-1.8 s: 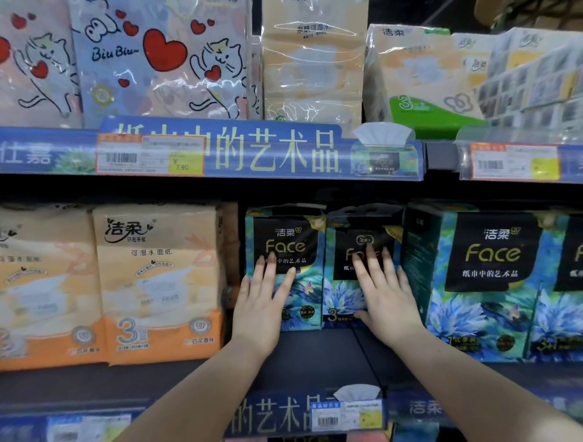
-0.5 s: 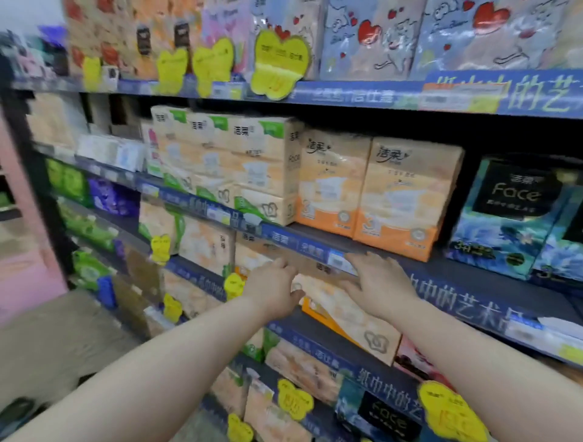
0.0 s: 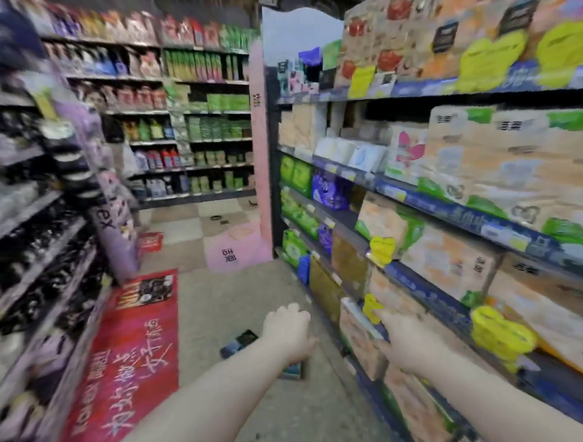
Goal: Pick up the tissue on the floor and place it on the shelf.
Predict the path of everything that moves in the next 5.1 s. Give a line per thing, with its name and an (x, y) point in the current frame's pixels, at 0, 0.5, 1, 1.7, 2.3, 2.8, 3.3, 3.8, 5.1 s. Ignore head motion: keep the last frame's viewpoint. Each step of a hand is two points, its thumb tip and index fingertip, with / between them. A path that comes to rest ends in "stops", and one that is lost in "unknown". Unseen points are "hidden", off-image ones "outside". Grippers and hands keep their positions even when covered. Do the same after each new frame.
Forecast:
blue and black Face tissue pack: (291, 369) (291, 369) (291, 369) (291, 369) (291, 369) (289, 366) (285, 352) (296, 298) outside
left hand: (316, 337)/(304, 321) (230, 300)/(222, 297) (238, 263)/(232, 264) (255, 278)/(253, 278) (275, 334)/(268, 333) (281, 350)/(278, 353) (279, 327)/(278, 327) (285, 272)/(287, 271) outside
right hand: (371, 335)/(372, 310) (276, 290)/(276, 276) (270, 255)/(271, 247) (282, 274)/(287, 274) (294, 335)/(302, 336) (289, 353)/(293, 356) (287, 332)/(291, 334) (291, 280)/(296, 280) outside

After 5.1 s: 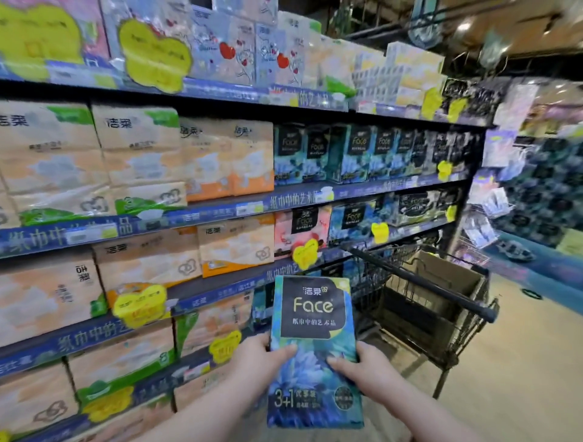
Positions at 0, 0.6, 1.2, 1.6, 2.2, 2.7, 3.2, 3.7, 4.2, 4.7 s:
blue and black Face tissue pack: (314, 351) (339, 225) (333, 163) (319, 148) (326, 155) (333, 154) (334, 154) (334, 153) (340, 150) (344, 152)
left hand: (295, 344)/(290, 347) (326, 221)/(318, 225) (321, 163)/(311, 169) (310, 151)/(298, 148) (317, 173)/(302, 151) (323, 172)/(307, 152) (326, 173)/(308, 155) (324, 172)/(306, 155) (324, 173)/(309, 166) (292, 196)/(277, 188)
right hand: (325, 358)/(333, 354) (347, 229)/(353, 232) (337, 166)/(340, 169) (321, 155)/(318, 153) (328, 166)/(329, 163) (334, 163)/(348, 163) (335, 178)/(334, 145) (331, 173)/(332, 141) (337, 167)/(333, 148) (308, 189)/(297, 179)

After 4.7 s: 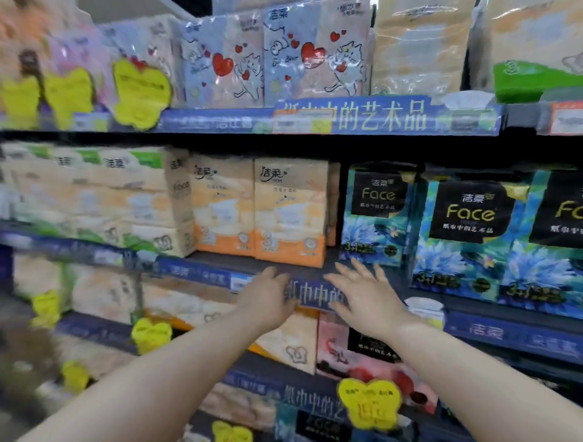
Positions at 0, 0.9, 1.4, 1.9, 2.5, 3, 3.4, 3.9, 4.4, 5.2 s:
left hand: (299, 296)/(289, 272) outside outside outside outside outside outside outside outside outside
right hand: (329, 296)/(321, 267) outside outside outside outside outside outside outside outside outside

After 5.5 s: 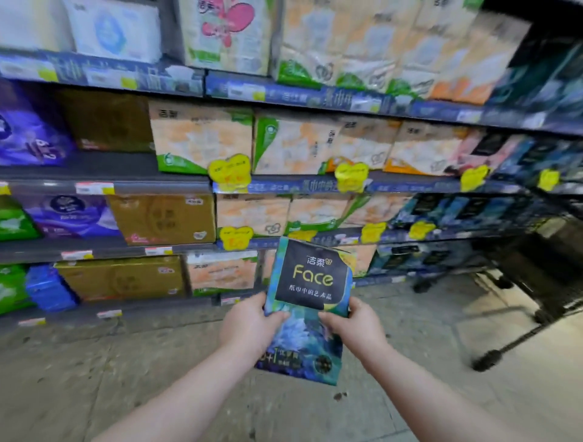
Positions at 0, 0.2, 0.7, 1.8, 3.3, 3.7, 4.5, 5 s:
blue and black Face tissue pack: (307, 310) (405, 315) outside outside (533, 79) (525, 80) (519, 81) (529, 79)
left hand: (287, 306)/(278, 302) (389, 309)/(378, 300) (581, 293)/(565, 284) outside/(568, 120) (522, 87)/(513, 71) (520, 90)/(506, 78) (514, 98)/(500, 79) (526, 85)/(516, 57)
right hand: (319, 318)/(326, 307) (420, 324)/(428, 316) outside outside (545, 84)/(557, 77) (546, 95)/(575, 76) (543, 98)/(572, 77) (558, 82)/outside

